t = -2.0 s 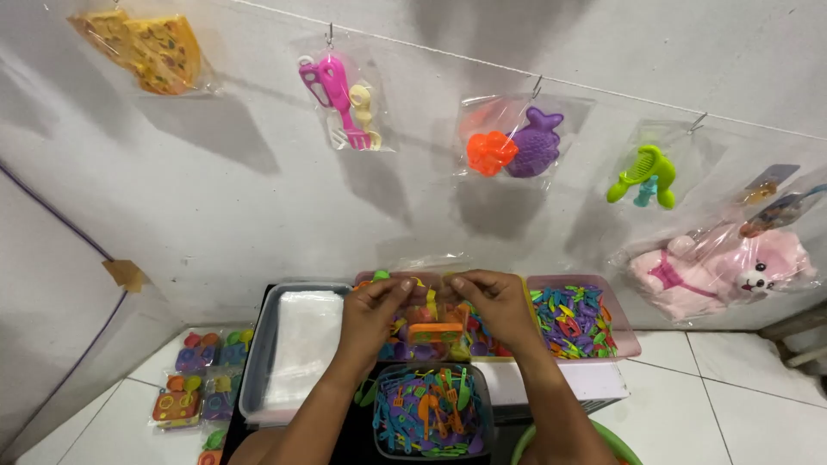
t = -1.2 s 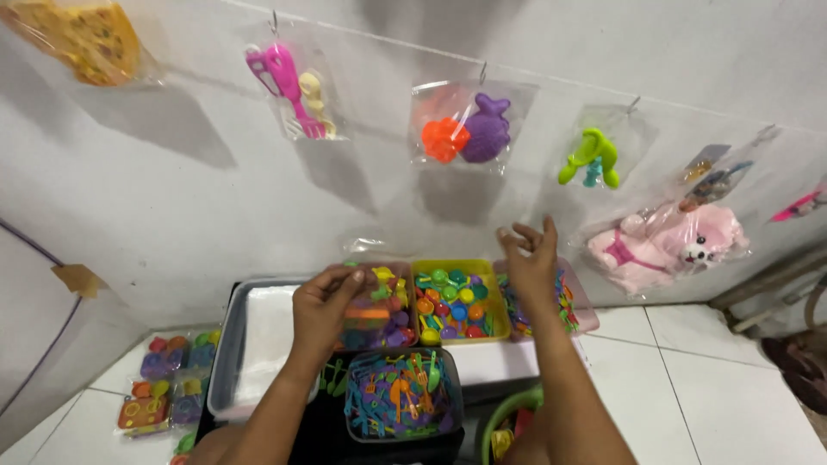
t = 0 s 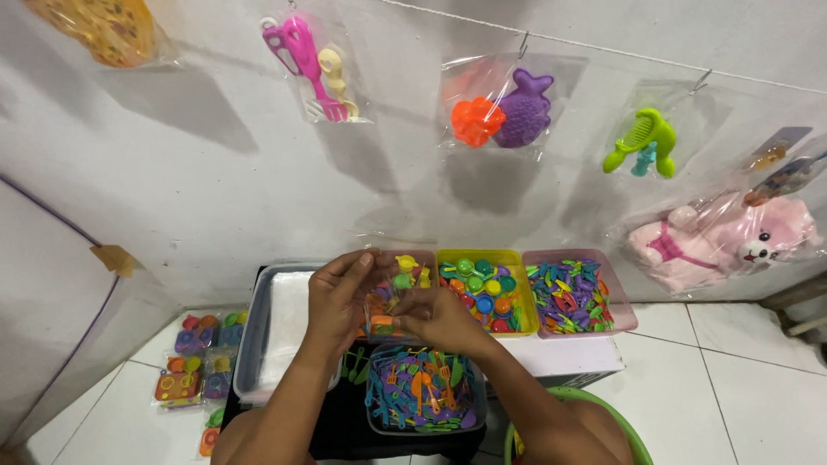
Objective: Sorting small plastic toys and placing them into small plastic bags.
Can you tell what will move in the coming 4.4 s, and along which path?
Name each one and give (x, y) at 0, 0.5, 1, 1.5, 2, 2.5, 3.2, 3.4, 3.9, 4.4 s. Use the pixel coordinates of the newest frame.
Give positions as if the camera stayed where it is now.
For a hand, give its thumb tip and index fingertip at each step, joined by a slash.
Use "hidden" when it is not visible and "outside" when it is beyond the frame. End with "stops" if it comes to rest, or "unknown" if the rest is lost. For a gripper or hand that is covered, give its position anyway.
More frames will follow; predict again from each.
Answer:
clear plastic bag with orange toy stove: (388, 300) (395, 295) (404, 285) (403, 275) (403, 280) (402, 274) (404, 277) (404, 276) (404, 275) (405, 284)
small green toy utensils: hidden hidden hidden hidden hidden hidden (577, 294) (582, 283) (591, 275) hidden
right hand: (398, 326)/(396, 315) (402, 312)/(400, 304) (441, 281)/(441, 272) (580, 260)/(582, 261) (587, 281)/(590, 282) (590, 301)/(593, 290) (585, 304)/(581, 291) (592, 296)/(586, 279) (593, 291)/(585, 278) (555, 311)/(551, 290)

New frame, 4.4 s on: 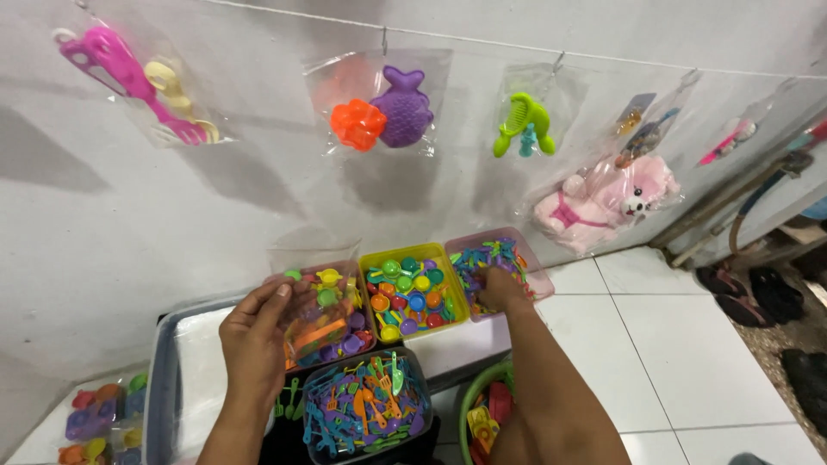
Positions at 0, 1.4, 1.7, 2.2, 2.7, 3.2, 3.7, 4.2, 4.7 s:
small green toy utensils: hidden hidden hidden hidden hidden hidden hidden (492, 262) (472, 251)
left hand: (284, 293)/(288, 280) (288, 296)/(293, 283) (290, 295)/(296, 283) (294, 296)/(299, 284) (293, 294)/(300, 281) (293, 295)/(300, 282) (298, 291)/(305, 284) (299, 292)/(306, 285) (292, 294)/(294, 286)
right hand: (482, 297)/(476, 277) (497, 261)/(496, 260) (507, 259)/(508, 261) (479, 290)/(479, 281) (477, 296)/(478, 287) (480, 293)/(481, 290) (469, 292)/(467, 288) (488, 273)/(486, 265) (480, 251)/(479, 246)

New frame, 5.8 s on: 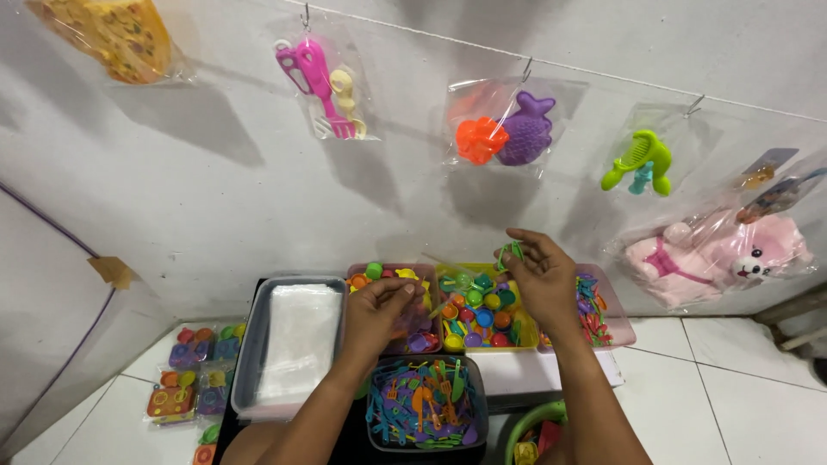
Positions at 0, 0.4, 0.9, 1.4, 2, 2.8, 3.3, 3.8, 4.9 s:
clear plastic bag with orange toy stove: (433, 300) (442, 302) (444, 306) (442, 310) (443, 311) (440, 312) (434, 315) (448, 309) (453, 318)
small green toy utensils: (512, 252) (490, 264) (470, 281) (460, 285) (458, 286) (459, 286) (452, 285) (452, 279) (468, 288)
left hand: (411, 287)/(414, 282) (423, 296)/(424, 289) (429, 299)/(430, 291) (433, 296)/(435, 291) (432, 300)/(438, 292) (427, 296)/(431, 290) (419, 287)/(427, 279) (442, 315)/(432, 282) (453, 338)/(450, 304)
right hand: (505, 256)/(507, 232) (481, 274)/(474, 251) (475, 295)/(465, 277) (473, 292)/(459, 281) (477, 289)/(460, 279) (458, 304)/(456, 274) (459, 285)/(479, 226) (462, 277)/(464, 262) (476, 270)/(475, 265)

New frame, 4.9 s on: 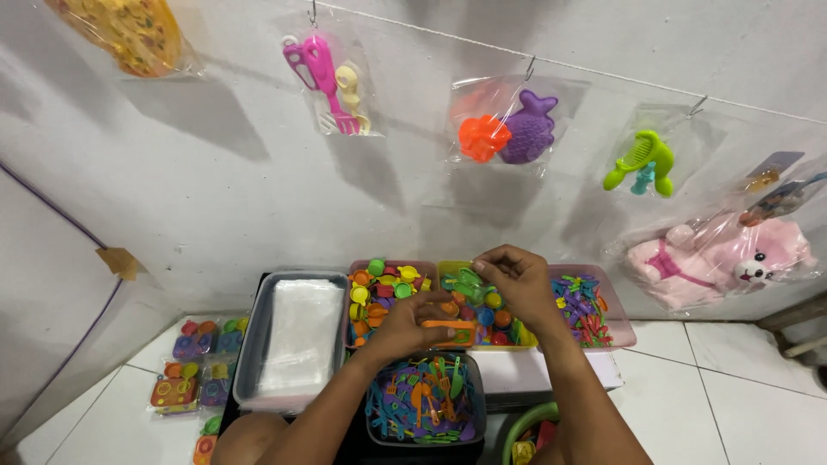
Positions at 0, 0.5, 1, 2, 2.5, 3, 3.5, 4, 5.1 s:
clear plastic bag with orange toy stove: (452, 314) (450, 308) (436, 297) (433, 290) (410, 264) (409, 282) (434, 361) (423, 370) (423, 375)
small green toy utensils: (468, 284) (458, 312) (442, 289) (439, 278) (417, 250) (415, 267) (449, 360) (438, 370) (436, 364)
left hand: (452, 334)/(450, 301) (450, 328)/(448, 309) (439, 306)/(437, 301) (416, 290)/(409, 267) (397, 268)/(394, 254) (399, 280)/(394, 249) (416, 372)/(418, 330) (402, 380)/(403, 338) (414, 386)/(416, 353)
right hand: (477, 266)/(476, 262) (465, 299)/(461, 280) (457, 302)/(457, 289) (458, 308)/(457, 296) unknown

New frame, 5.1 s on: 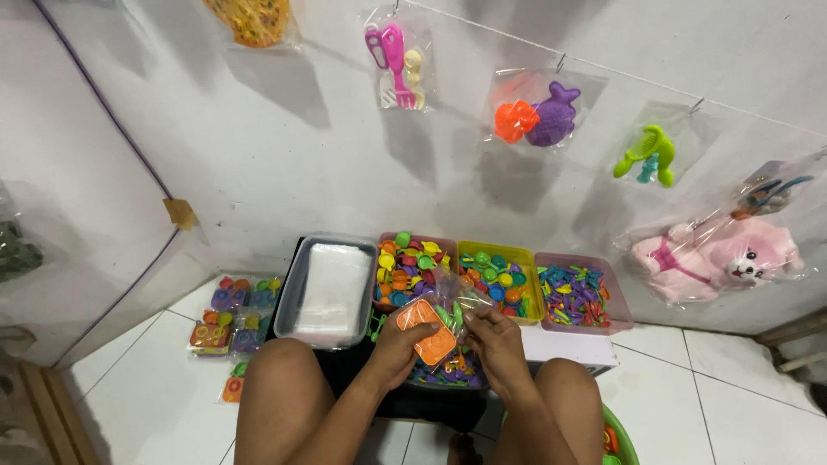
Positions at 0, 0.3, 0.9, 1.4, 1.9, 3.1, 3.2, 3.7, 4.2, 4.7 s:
small green toy utensils: (451, 315) (448, 316) (448, 318) (453, 318) (450, 319) (439, 329) (437, 332) (439, 343) (433, 343) (429, 343)
left hand: (432, 329)/(435, 304) (428, 330)/(432, 310) (430, 331)/(434, 310) (439, 332)/(441, 311) (443, 339)/(442, 311) (422, 310)/(435, 309) (422, 310)/(435, 307) (425, 309)/(438, 306) (416, 304)/(417, 317) (417, 307)/(415, 307)
right hand: (470, 319)/(468, 318) (466, 321)/(463, 315) (466, 322)/(461, 315) (464, 327)/(460, 312) (467, 325)/(467, 316) (458, 330)/(463, 322) (456, 333)/(463, 314) (457, 334)/(457, 322) (440, 343)/(450, 318) (441, 351)/(451, 323)

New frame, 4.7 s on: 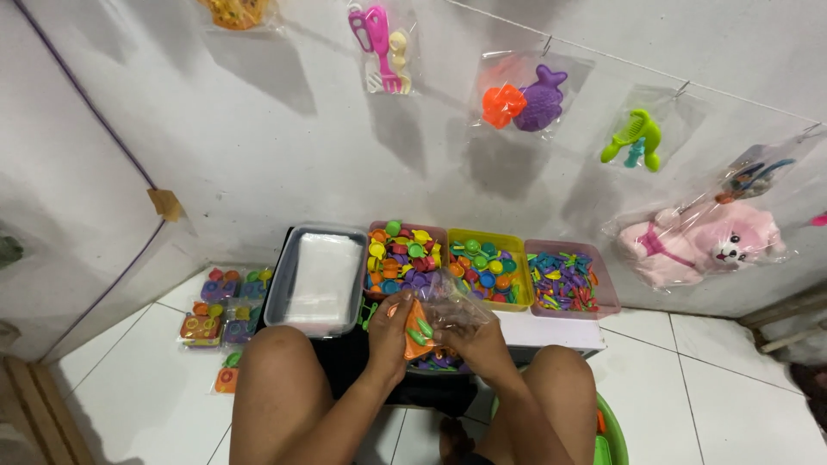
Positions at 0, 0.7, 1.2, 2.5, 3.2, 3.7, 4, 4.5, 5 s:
clear plastic bag with orange toy stove: (435, 319) (445, 322) (460, 326) (433, 303) (422, 312) (410, 305) (418, 313) (422, 328) (424, 296)
small yellow toy utensil: hidden hidden hidden (545, 273) (567, 259) (452, 289) (456, 298) hidden hidden
left hand: (407, 296)/(406, 297) (411, 303)/(413, 294) (430, 322)/(449, 309) (418, 307)/(426, 304) (403, 299)/(418, 295) (386, 288)/(406, 286) (402, 298)/(420, 297) (414, 300)/(423, 293) (413, 262)/(421, 256)
right hand: (432, 339)/(442, 312) (485, 295)/(476, 275) (457, 320)/(460, 305) (544, 277)/(545, 274) (573, 265)/(574, 251) (461, 301)/(452, 311) (467, 277)/(447, 296) (447, 301)/(447, 301) (447, 274)/(448, 263)

